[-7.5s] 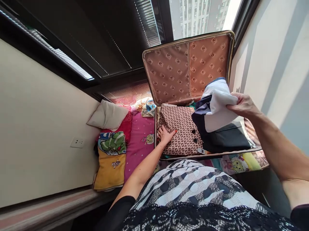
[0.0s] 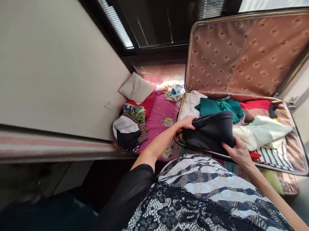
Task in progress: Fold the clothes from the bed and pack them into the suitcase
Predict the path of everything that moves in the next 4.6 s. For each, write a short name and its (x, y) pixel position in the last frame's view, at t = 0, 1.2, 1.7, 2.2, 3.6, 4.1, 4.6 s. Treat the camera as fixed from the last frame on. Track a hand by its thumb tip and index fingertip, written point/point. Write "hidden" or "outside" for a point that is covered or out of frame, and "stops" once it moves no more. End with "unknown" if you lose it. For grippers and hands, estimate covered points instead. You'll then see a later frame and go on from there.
black folded garment: (211, 132) (151, 132) stops
cream garment: (261, 133) (258, 132) (272, 132) (284, 142) (293, 142) (225, 105) (217, 104)
teal garment: (221, 107) (221, 107) (221, 107) (221, 107) (221, 107) (221, 107) (234, 110)
left hand: (195, 129)/(197, 123) (182, 125)/(182, 122) (253, 143)/(252, 138) (256, 142)/(256, 135) unknown
right hand: (223, 142)/(227, 141) (260, 144)/(265, 143) (277, 124)/(281, 122) (278, 136)/(279, 127) (281, 135)/(278, 133) unknown

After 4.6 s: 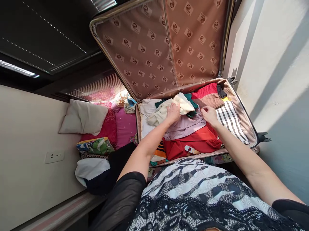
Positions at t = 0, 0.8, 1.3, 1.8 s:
cream garment: (169, 109) (145, 93) (176, 122) hidden
teal garment: (190, 105) (162, 99) (195, 113) (145, 111)
mauve garment: (186, 127) (182, 122) (174, 118) (166, 113)
left hand: (181, 114)/(179, 105) (157, 96)/(156, 91) (201, 134)/(189, 115) (158, 111)/(162, 110)
right hand: (200, 111)/(200, 113) (195, 115)/(195, 115) (192, 109)/(193, 112) (182, 103)/(183, 103)

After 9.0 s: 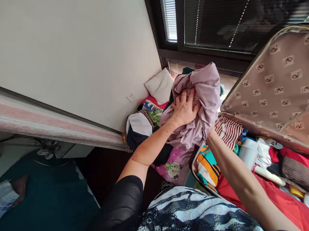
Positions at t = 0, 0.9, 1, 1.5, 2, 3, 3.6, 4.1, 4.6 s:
mauve garment: (196, 106) (174, 121) (176, 120) (179, 124) stops
red garment with tag: (270, 199) (270, 199) (270, 199) (270, 199) (269, 207) (269, 202) (266, 206) (263, 214) (277, 220)
left hand: (200, 105)/(194, 90) (169, 124)/(169, 121) (175, 127)/(175, 123) (209, 168)/(211, 154) (233, 177)/(235, 165) (235, 176)/(236, 173) (238, 176)/(242, 163) (236, 196)/(238, 194) (241, 194)/(240, 193)

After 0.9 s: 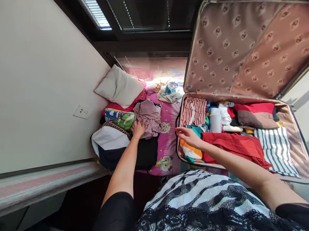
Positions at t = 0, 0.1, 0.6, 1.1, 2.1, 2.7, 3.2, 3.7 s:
red garment with tag: (234, 149) (234, 149) (234, 149) (237, 151) (236, 148) (236, 151) (235, 158) (243, 156)
left hand: (144, 124)/(142, 120) (149, 124)/(148, 120) (192, 146)/(190, 133) (212, 142)/(210, 133) (212, 141)/(212, 138) (214, 140)/(214, 129) (217, 156)/(219, 154) (220, 153)/(219, 152)
right hand: (177, 134)/(173, 131) (202, 140)/(198, 137) (242, 143)/(237, 139) (247, 140)/(251, 138) (250, 144)/(246, 138) (247, 149)/(244, 144) (252, 161)/(248, 157) (247, 157)/(246, 153)

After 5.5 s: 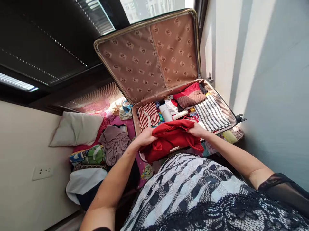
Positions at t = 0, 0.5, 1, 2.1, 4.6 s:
red garment with tag: (172, 138) (207, 117) (206, 120) (211, 130) (141, 162)
black and white striped garment: (211, 114) (211, 114) (211, 114) (217, 120) hidden
right hand: (182, 130)/(180, 125) (210, 123)/(212, 121) (208, 124)/(210, 122) (209, 139)/(212, 132) (177, 127)/(177, 126)

